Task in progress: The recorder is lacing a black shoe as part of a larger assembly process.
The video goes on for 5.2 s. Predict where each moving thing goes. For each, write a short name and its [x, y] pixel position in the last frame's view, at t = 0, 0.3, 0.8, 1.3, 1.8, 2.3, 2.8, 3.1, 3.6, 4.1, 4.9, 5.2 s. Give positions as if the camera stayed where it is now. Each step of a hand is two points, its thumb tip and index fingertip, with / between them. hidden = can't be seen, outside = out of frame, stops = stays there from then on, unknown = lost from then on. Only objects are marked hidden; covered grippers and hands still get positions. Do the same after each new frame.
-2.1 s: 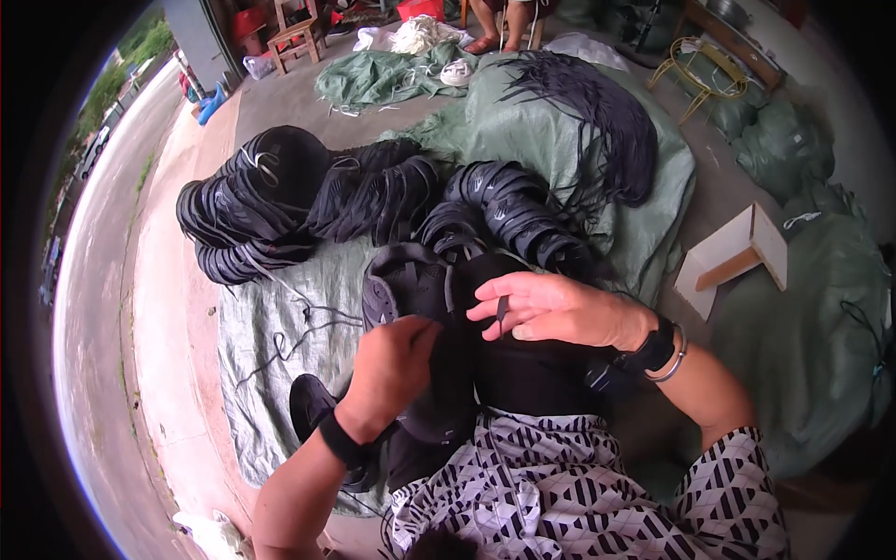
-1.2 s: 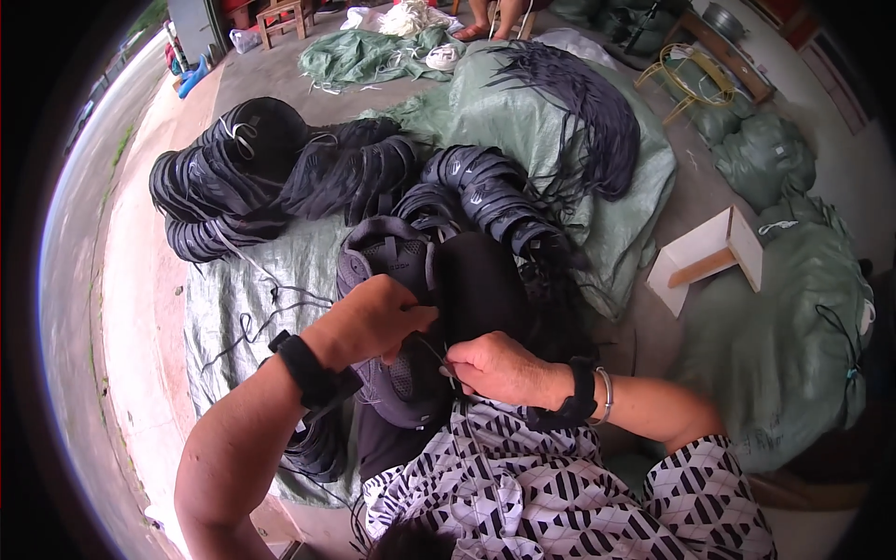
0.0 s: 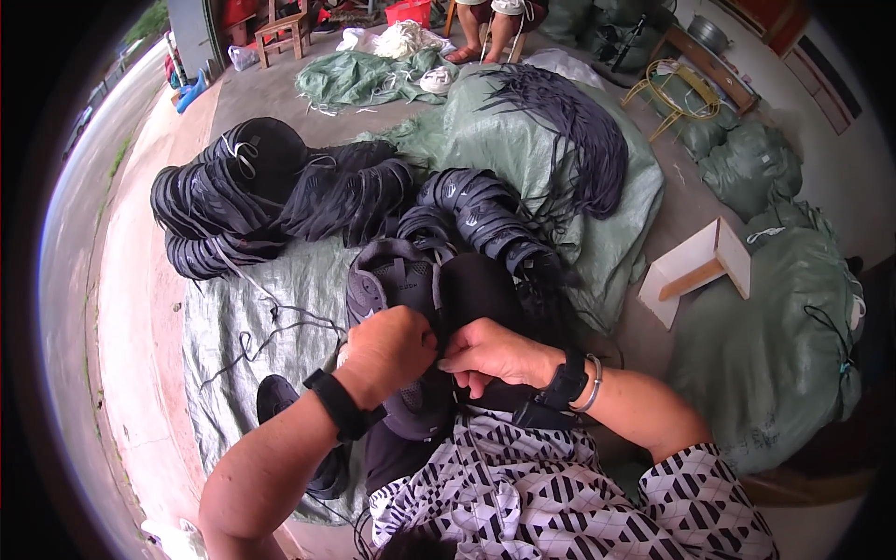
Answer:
black shoe upper: [406, 333] [403, 326] [403, 335] [414, 331] [402, 300] [407, 306] [406, 326] [410, 330] [411, 334] [414, 332] [400, 338] [400, 336]
black shoelace: [442, 367] [449, 363] [439, 365] [425, 334] [426, 336] [427, 338] [428, 343] [429, 338] [426, 339] [403, 302] [410, 361] [434, 348]
left hand: [428, 346]/[422, 345] [432, 361]/[425, 352] [434, 359]/[427, 356] [422, 310]/[426, 322] [421, 349]/[404, 351] [407, 350]/[396, 345] [422, 344]/[415, 339] [419, 349]/[408, 342] [403, 323]/[393, 319] [380, 293]/[374, 287] [386, 372]/[385, 382] [389, 375]/[383, 377]
right hand: [442, 365]/[450, 370] [450, 361]/[450, 357] [443, 359]/[442, 369] [453, 362]/[438, 346] [439, 365]/[431, 351] [435, 364]/[436, 349] [438, 356]/[434, 350] [440, 353]/[436, 348] [444, 356]/[442, 349] [446, 273]/[437, 299] [449, 359]/[457, 372] [461, 341]/[471, 360]

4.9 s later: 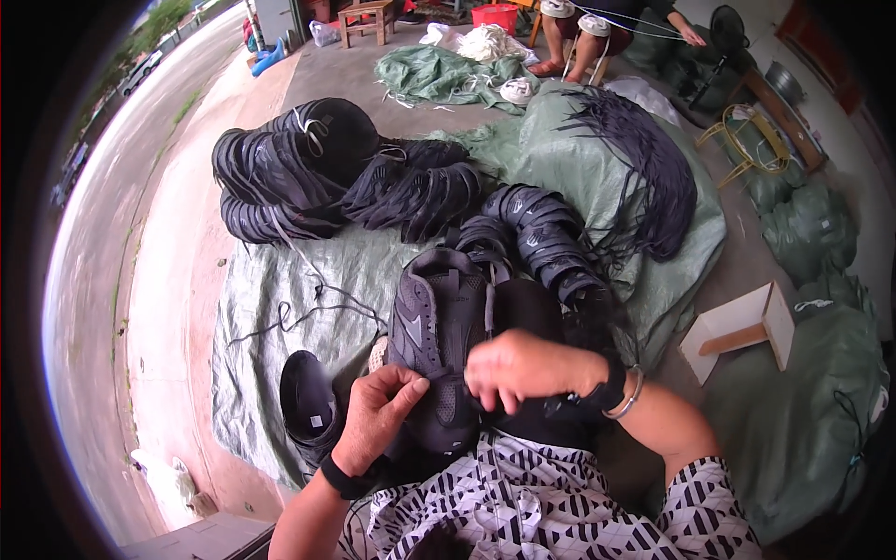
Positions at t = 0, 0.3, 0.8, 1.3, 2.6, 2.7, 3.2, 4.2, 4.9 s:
black shoelace: [448, 375] [475, 369] [445, 367] [442, 370] [439, 366] [436, 368] [472, 240] [485, 292] [646, 278]
left hand: [421, 381]/[418, 389] [424, 384]/[417, 384] [426, 384]/[422, 391] [430, 382]/[427, 392] [435, 391]/[423, 373] [433, 393]/[423, 377] [450, 304]/[444, 273] [465, 412]/[435, 317] [543, 348]/[544, 290]
right hand: [487, 382]/[491, 395] [503, 368]/[508, 388] [449, 346]/[449, 367] [448, 352]/[450, 373] [446, 370]/[447, 382] [442, 378]/[445, 384] [483, 230]/[486, 222] [532, 172]/[519, 183] unknown

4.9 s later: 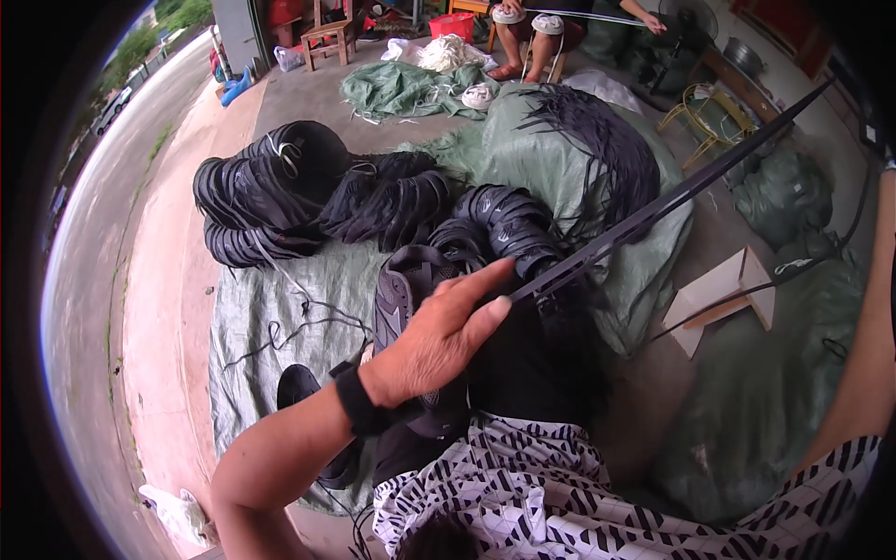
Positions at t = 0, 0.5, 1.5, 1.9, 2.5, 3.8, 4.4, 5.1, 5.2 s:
black shoelace: [602, 246] [511, 295] [475, 341] [470, 348] [473, 332] [468, 340] [451, 258] stops
left hand: [506, 313]/[505, 266] [506, 295]/[509, 306] [414, 371]/[405, 359] [414, 365]/[398, 359] [433, 374]/[433, 360] [412, 369]/[414, 358] [450, 406]/[397, 329] [417, 370]/[420, 344] [418, 362]/[420, 350]

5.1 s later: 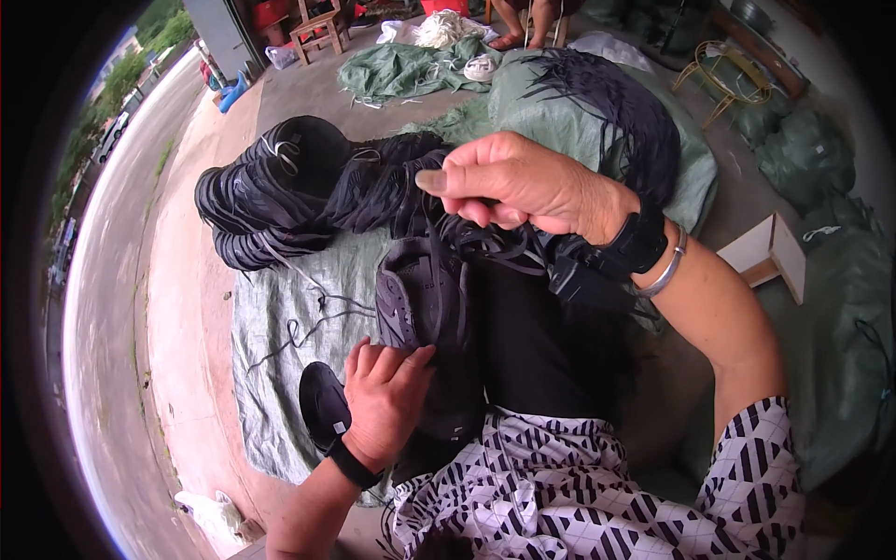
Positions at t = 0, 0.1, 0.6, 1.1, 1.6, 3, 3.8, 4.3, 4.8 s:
black shoelace: [437, 249] [439, 253] [420, 252] [411, 287] [444, 337] [534, 346] [446, 349] [433, 351] [430, 354]
left hand: [423, 372]/[424, 346] [425, 364]/[425, 352] [427, 373]/[402, 357] [408, 360]/[400, 351] [450, 339]/[438, 350] [283, 334]/[292, 339] [383, 359]/[388, 370] [357, 369]/[361, 359] [350, 364]/[370, 366]
right hand: [418, 181]/[458, 211] [425, 198]/[456, 223] [405, 198]/[435, 230] [387, 214]/[442, 203] [504, 324]/[532, 297] [781, 282]/[782, 282] [492, 331]/[494, 328] [484, 342]/[491, 344] [478, 345]/[489, 344]

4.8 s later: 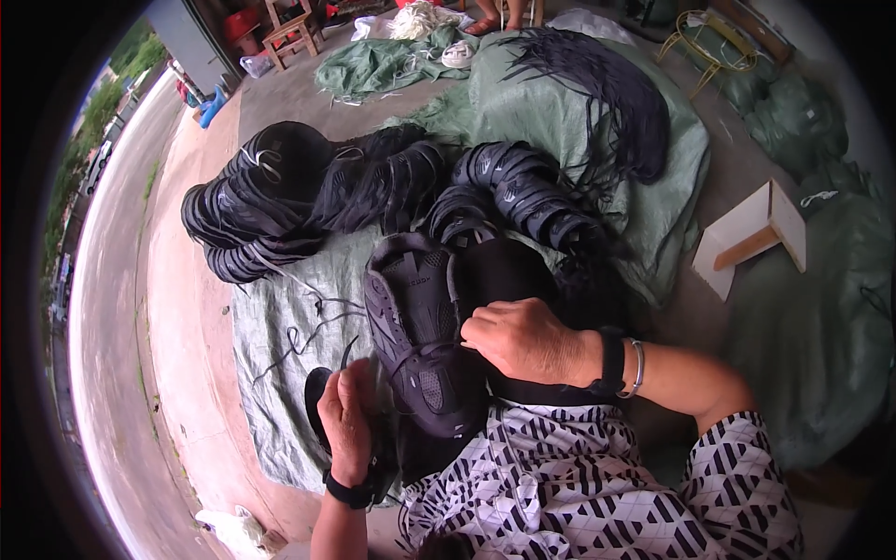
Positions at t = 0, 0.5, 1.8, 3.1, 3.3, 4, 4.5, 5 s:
black shoe upper: [426, 333] [426, 334] [429, 335] [420, 333] [425, 341] [437, 367] [430, 333] [430, 333]
black shoelace: [427, 353] [425, 356] [421, 349] [428, 319] [424, 312] [414, 386] [421, 344] [435, 339]
left hand: [348, 370]/[368, 370] [380, 373]/[399, 385] [404, 357]/[413, 367] [395, 352]/[388, 351] [411, 297]/[413, 304] [438, 344]/[454, 342] [182, 383]/[188, 383] [370, 374]/[375, 381]
right hand: [475, 340]/[485, 338] [472, 345]/[482, 343] [440, 314]/[445, 311] [442, 318]/[436, 322] [437, 311]/[429, 316] [411, 308]/[406, 329] [746, 171]/[742, 170] [545, 233]/[549, 241]

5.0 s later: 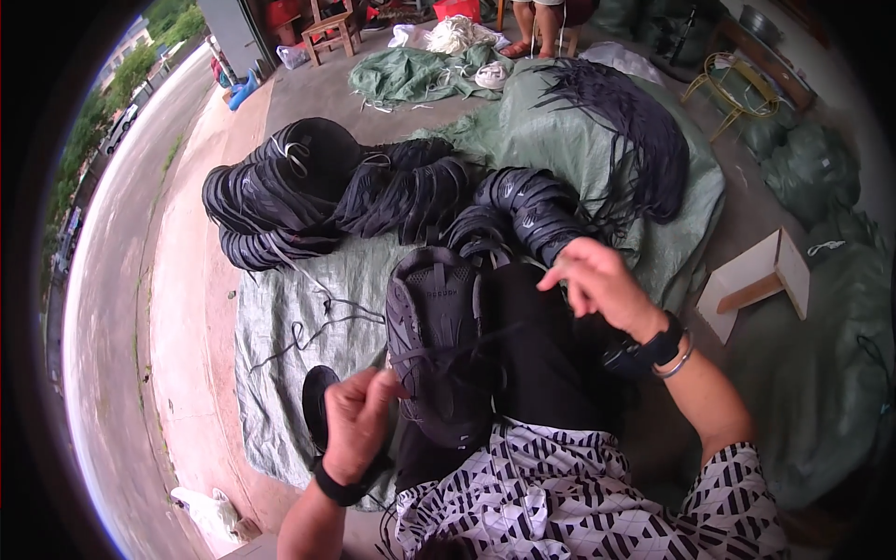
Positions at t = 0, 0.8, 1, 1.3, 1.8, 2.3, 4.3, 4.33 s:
black shoelace: [451, 351] [454, 341] [451, 343] [442, 349] [388, 332] [351, 345] [441, 354] [441, 354]
left hand: [384, 378]/[386, 386] [425, 356]/[407, 355] [418, 364]/[399, 359] [411, 363]/[393, 364] [319, 306]/[323, 298] [267, 326]/[275, 323] [405, 353]/[413, 368] [406, 353]/[414, 368]
right hand: [566, 263]/[569, 271] [549, 264]/[553, 263] [580, 250]/[579, 254] [511, 336]/[502, 346] [483, 359]/[484, 364] [497, 299]/[494, 300] [499, 348]/[494, 343] [499, 349]/[494, 344]

